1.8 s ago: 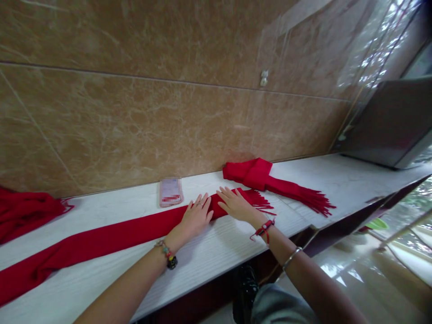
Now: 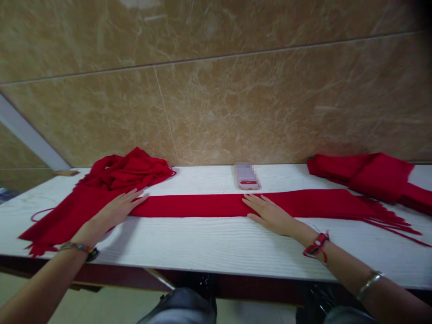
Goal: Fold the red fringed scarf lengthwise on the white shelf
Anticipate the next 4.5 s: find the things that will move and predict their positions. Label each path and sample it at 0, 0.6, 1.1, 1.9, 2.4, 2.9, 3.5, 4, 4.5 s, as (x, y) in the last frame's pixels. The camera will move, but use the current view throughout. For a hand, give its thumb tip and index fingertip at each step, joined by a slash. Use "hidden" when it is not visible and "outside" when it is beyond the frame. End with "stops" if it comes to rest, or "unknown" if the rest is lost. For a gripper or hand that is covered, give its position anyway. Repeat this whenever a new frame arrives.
long red fringed scarf: (189, 206) (187, 205) (200, 206) (199, 205) (201, 204) (202, 203) (202, 203) (223, 188) (284, 177)
right hand: (247, 215)/(241, 200) (255, 217)/(253, 198) (240, 217)/(237, 212) (227, 216)/(228, 218) (222, 217)/(222, 212) (228, 211)/(225, 211) (221, 209)/(219, 208) (244, 193)/(238, 192) (360, 172)/(344, 165)

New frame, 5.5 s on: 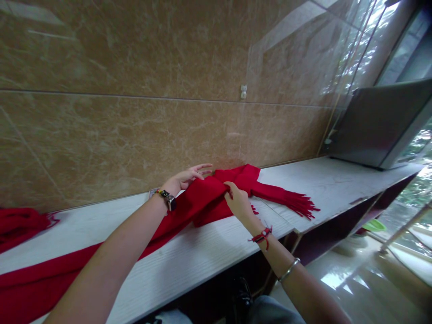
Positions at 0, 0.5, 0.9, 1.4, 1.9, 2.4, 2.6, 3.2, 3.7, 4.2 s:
long red fringed scarf: (186, 203) (186, 206) (188, 217) (186, 211) (186, 209) (189, 218) (187, 220) (155, 234) (151, 238) (152, 238)
left hand: (204, 182)/(213, 166) (203, 186)/(212, 170) (214, 190)/(215, 188) (213, 186)/(214, 183) (213, 186)/(214, 186) (215, 192)/(215, 192) (211, 193)/(210, 193) (191, 227)/(204, 207) (194, 223)/(204, 206) (191, 219)/(203, 197)
right hand: (226, 194)/(223, 185) (230, 194)/(225, 189) (230, 201)/(221, 191) (236, 194)/(228, 189) (237, 197)/(226, 192) (240, 204)/(226, 195) (236, 203)/(223, 195) (238, 204)/(227, 196) (234, 205)/(224, 197) (227, 199)/(222, 196)

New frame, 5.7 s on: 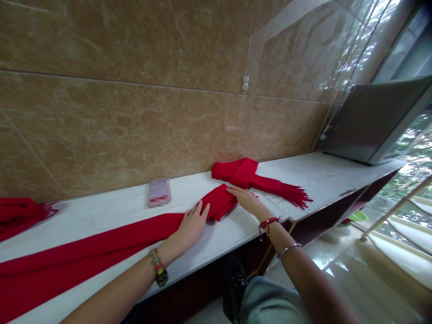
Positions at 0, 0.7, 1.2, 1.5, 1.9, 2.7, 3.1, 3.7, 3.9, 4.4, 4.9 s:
long red fringed scarf: (154, 229) (142, 231) (144, 233) (144, 234) (141, 235) (130, 235) (138, 235) (121, 254) (99, 259) (91, 256) (89, 248)
left hand: (196, 217)/(207, 203) (179, 209)/(193, 194) (184, 212)/(195, 202) (182, 214)/(195, 202) (177, 214)/(188, 197) (195, 203)/(195, 192) (201, 223)/(198, 206) (159, 219)/(162, 207) (121, 236)/(128, 229) (79, 273)/(96, 229) (69, 244)/(87, 237)
right hand: (240, 195)/(227, 187) (225, 194)/(217, 188) (232, 196)/(217, 189) (233, 199)/(218, 191) (220, 208)/(208, 194) (205, 197)/(202, 188) (213, 197)/(210, 191) (200, 204)/(196, 193) (195, 207)/(192, 195) (177, 224)/(162, 223) (176, 219)/(164, 219)

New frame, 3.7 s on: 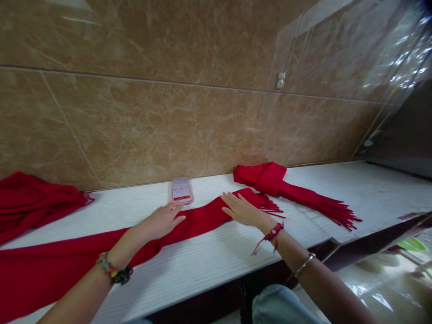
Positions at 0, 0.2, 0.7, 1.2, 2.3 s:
long red fringed scarf: (147, 249) (128, 251) (121, 246) (120, 238) (110, 234)
left hand: (184, 218)/(186, 206) (147, 231)/(153, 224) (111, 261)/(125, 220) (103, 231)/(118, 227) (68, 235)/(81, 230)
right hand: (225, 207)/(220, 195) (220, 210)/(216, 197) (201, 226)/(186, 223) (200, 220)/(187, 219) (204, 218)/(187, 217)

